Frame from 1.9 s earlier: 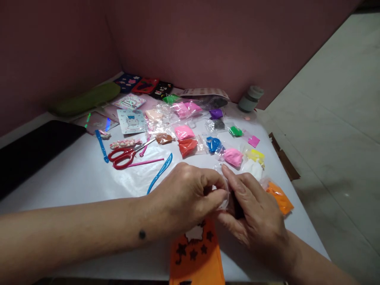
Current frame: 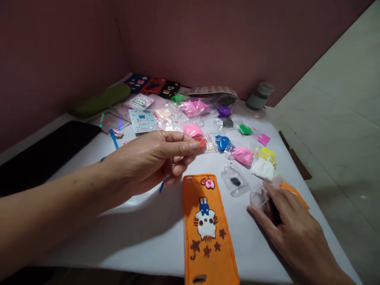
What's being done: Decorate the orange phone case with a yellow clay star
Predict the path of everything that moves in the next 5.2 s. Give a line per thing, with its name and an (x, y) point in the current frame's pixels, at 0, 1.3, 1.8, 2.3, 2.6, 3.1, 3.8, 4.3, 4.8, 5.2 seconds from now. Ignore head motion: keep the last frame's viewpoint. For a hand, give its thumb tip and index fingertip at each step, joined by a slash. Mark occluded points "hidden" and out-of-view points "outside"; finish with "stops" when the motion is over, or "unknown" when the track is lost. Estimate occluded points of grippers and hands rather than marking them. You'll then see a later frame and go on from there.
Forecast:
clear bag of brown clay: (267, 206) (268, 215) (268, 215) hidden hidden hidden hidden hidden hidden hidden
left hand: (205, 149)/(192, 157) (199, 155)/(197, 172) (201, 159)/(200, 175) (210, 169)/(193, 196) (210, 169)/(198, 196) (211, 169)/(205, 194) (205, 163)/(210, 177) (204, 162)/(208, 175) (201, 158)/(206, 167) (200, 158)/(205, 166)
right hand: (252, 208)/(262, 183) (274, 212)/(276, 183) (229, 182)/(225, 161) (217, 183)/(204, 173) (216, 186)/(202, 172) (212, 183)/(206, 181) (224, 165)/(218, 170) (225, 167)/(228, 175) (228, 165)/(221, 168) (226, 163)/(221, 167)

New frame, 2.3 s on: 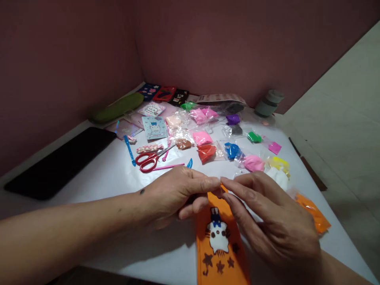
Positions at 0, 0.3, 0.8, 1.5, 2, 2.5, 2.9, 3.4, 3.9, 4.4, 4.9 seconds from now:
left hand: (224, 178)/(208, 206) (224, 178)/(213, 206) (226, 178)/(220, 204) (218, 172)/(224, 186) (217, 170)/(222, 184) (214, 166)/(219, 176) (213, 167)/(218, 175) (210, 162)/(213, 168) (214, 162)/(214, 170) (197, 163)/(195, 169) unknown
right hand: (233, 193)/(219, 183) (231, 196)/(217, 181) (227, 193)/(222, 191) (240, 175)/(232, 179) (241, 177)/(242, 185) (243, 174)/(235, 177) (241, 172)/(234, 177) (239, 174)/(236, 179) (236, 172)/(230, 178) (237, 171)/(229, 176) (241, 170)/(231, 173)

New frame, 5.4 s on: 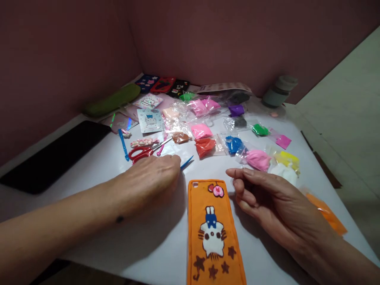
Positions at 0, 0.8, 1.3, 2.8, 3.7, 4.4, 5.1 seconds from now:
blue plastic sculpting knife: (183, 166) (189, 157) (187, 164) (190, 161) (189, 161) (192, 162) (198, 171)
small piece of brown clay: hidden hidden hidden (220, 171) (222, 171) (221, 173) (221, 180)
left hand: (168, 177)/(169, 180) (196, 165)/(202, 176) (194, 168)/(207, 187) (195, 164)/(204, 187) (199, 166)/(207, 183) (198, 163)/(198, 185) (202, 174)/(203, 184)
right hand: (240, 168)/(230, 171) (240, 173)/(226, 177) (241, 179)/(224, 175) (238, 184)/(222, 174) (237, 184)/(221, 174) (240, 174)/(236, 164) (231, 180)/(224, 169)

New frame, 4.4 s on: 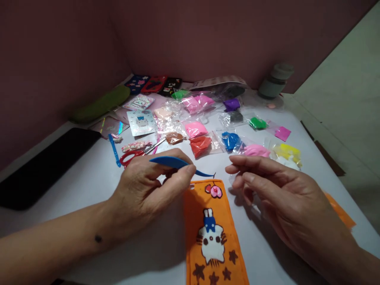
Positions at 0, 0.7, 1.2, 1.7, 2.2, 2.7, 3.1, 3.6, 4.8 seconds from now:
blue plastic sculpting knife: (182, 165) (191, 174) (185, 182) (185, 190) (171, 162) (182, 174) (198, 188) stops
small piece of brown clay: (214, 175) (216, 181) (221, 183) (223, 191) hidden hidden hidden hidden hidden
left hand: (189, 166)/(190, 190) (195, 176)/(198, 187) (194, 183)/(203, 193) (199, 191)/(206, 203) (181, 163)/(181, 174) (176, 165)/(183, 165) (174, 166)/(183, 169) (193, 174)/(193, 179) (224, 180)/(223, 189)
right hand: (237, 174)/(232, 162) (228, 179)/(220, 168) (222, 187)/(216, 178) (219, 193)/(220, 199) (226, 183)/(226, 185) (229, 177)/(232, 185) (231, 179)/(232, 186) (233, 176)/(234, 184) (233, 182)/(240, 193)

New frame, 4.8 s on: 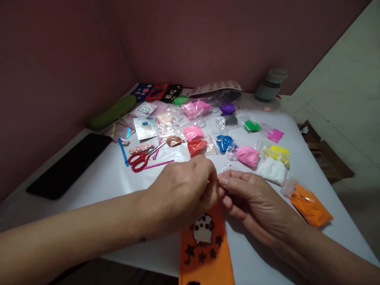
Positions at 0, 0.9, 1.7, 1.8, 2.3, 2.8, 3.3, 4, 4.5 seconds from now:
left hand: (208, 177)/(208, 184) (208, 187)/(210, 194) (160, 173)/(165, 181) (160, 174)/(165, 182) (157, 172)/(159, 180) (160, 175)/(150, 183) (158, 171)/(162, 179) (162, 165)/(163, 174) (186, 166)/(186, 179)
right hand: (214, 178)/(220, 187) (209, 188)/(216, 199) (211, 182)/(211, 187) (211, 181)/(211, 186) (212, 181)/(212, 185) (212, 182)/(213, 184) (211, 180)/(210, 185) stops

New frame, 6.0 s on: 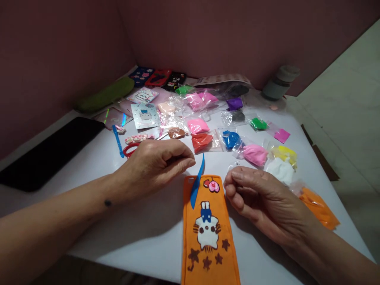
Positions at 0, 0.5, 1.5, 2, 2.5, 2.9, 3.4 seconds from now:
blue plastic sculpting knife: (198, 180) (198, 180) (198, 180) (200, 182) (187, 169) (159, 155) (176, 175)
left hand: (190, 161)/(190, 168) (192, 162)/(190, 168) (198, 164)/(187, 176) (201, 160)/(190, 171) (197, 156)/(187, 166) (179, 148)/(189, 153) (194, 188)/(213, 188)
right hand: (230, 175)/(232, 181) (231, 171)/(230, 180) (239, 169)/(238, 177) (237, 168)/(237, 174) (235, 169)/(234, 175) (231, 169)/(228, 177) (224, 176)/(218, 190)

